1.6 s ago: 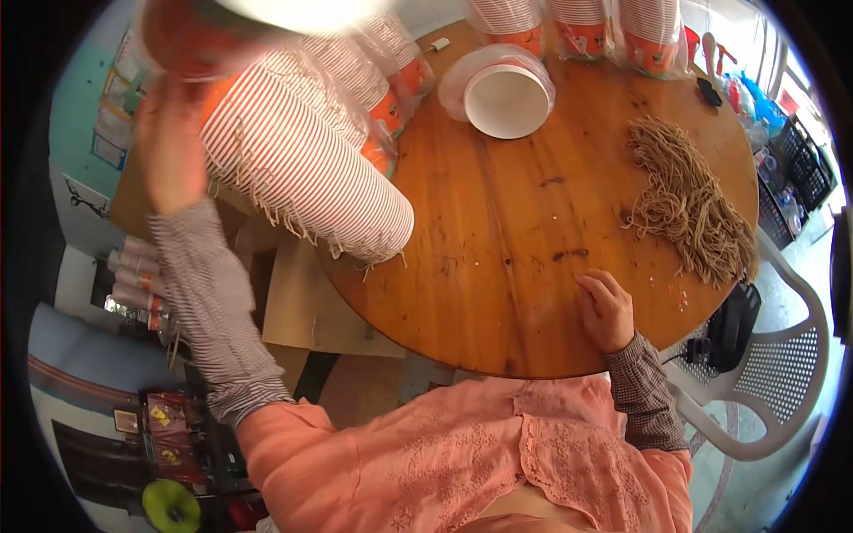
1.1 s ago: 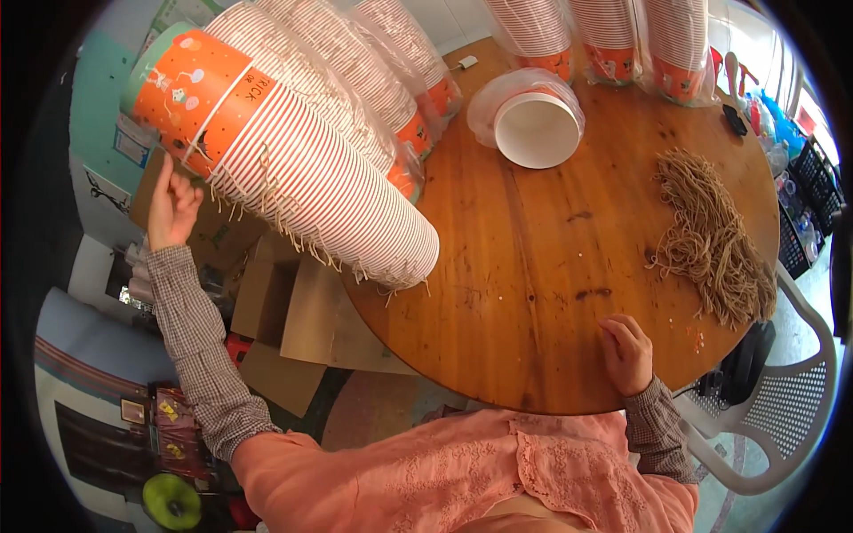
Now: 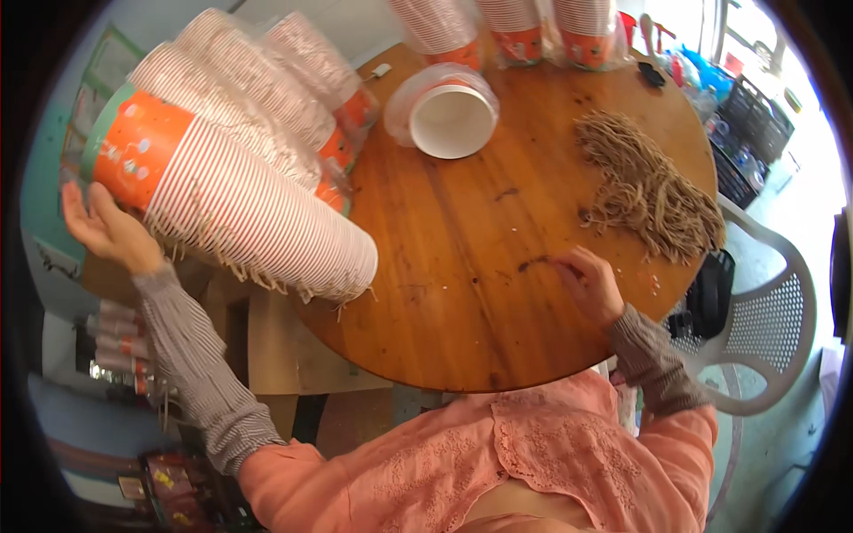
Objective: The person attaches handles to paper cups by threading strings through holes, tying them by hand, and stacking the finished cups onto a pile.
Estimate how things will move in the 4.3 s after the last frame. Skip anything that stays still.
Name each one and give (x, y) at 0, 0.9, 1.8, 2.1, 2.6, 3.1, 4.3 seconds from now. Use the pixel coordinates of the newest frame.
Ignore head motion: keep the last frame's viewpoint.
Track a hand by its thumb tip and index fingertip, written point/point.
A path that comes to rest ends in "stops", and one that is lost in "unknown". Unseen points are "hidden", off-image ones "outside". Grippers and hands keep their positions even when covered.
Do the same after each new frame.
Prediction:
orange trick-or-treat paper cup: (450, 121) (454, 120) (459, 138) (464, 158) (465, 170) stops
left hand: (111, 173)/(87, 179) (428, 140)/(415, 139) (441, 171)/(432, 167) (444, 187)/(434, 182) (416, 204)/(409, 195) (387, 211)/(395, 202) (400, 207)/(421, 206)
right hand: (565, 264)/(560, 259) (493, 124)/(504, 124) (503, 149)/(503, 130) (510, 174)/(511, 155) (544, 193)/(543, 189) (447, 338)/(451, 296) (499, 379)/(488, 333)

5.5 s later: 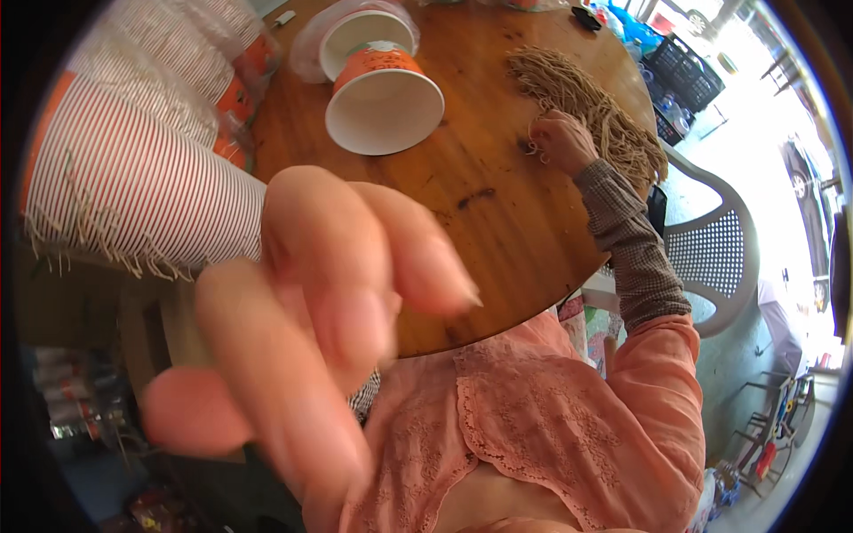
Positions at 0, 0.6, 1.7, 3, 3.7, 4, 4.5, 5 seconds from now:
piece of brown twine: hidden hidden (515, 133) (492, 132) (424, 173) (445, 185) (476, 212) (475, 214)
left hand: (207, 422)/(312, 453) outside outside (417, 163)/(423, 161) (374, 157)/(383, 158) (480, 225)/(486, 222) (423, 176)/(422, 172) (424, 164)/(421, 186)
right hand: (542, 137)/(542, 134) (522, 134)/(520, 130) (504, 134)/(496, 133) (431, 156)/(425, 150) (491, 109)/(493, 114) (453, 145)/(459, 157) (452, 185)/(460, 177) (450, 175)/(449, 170)

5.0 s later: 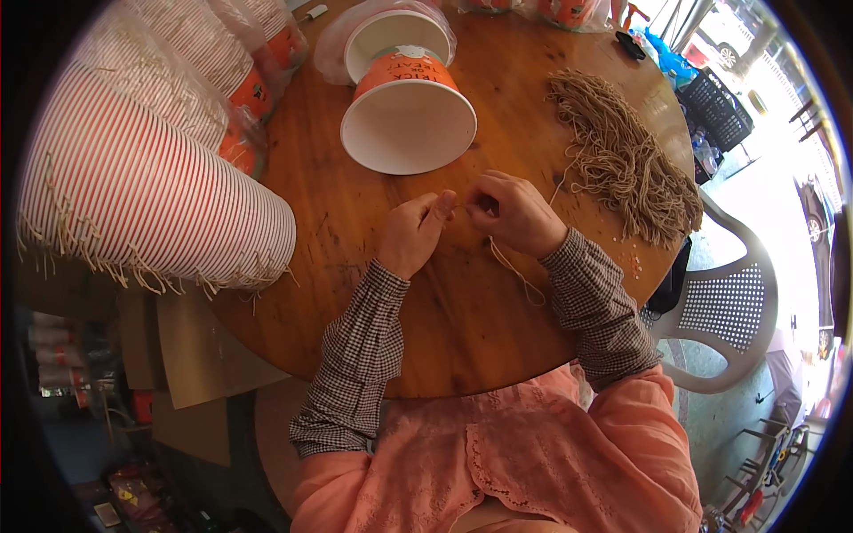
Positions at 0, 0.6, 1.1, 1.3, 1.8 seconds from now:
piece of brown twine: (501, 255) (504, 188) (526, 181) (529, 179) (493, 184)
left hand: (452, 192)/(445, 214) (434, 184)/(435, 202) (440, 193)/(435, 201) (441, 195)/(436, 195) (443, 187)/(436, 179)
right hand: (479, 208)/(479, 201) (562, 138)/(564, 133) (457, 200)/(460, 197) (458, 197)/(463, 194) (472, 176)/(470, 171)

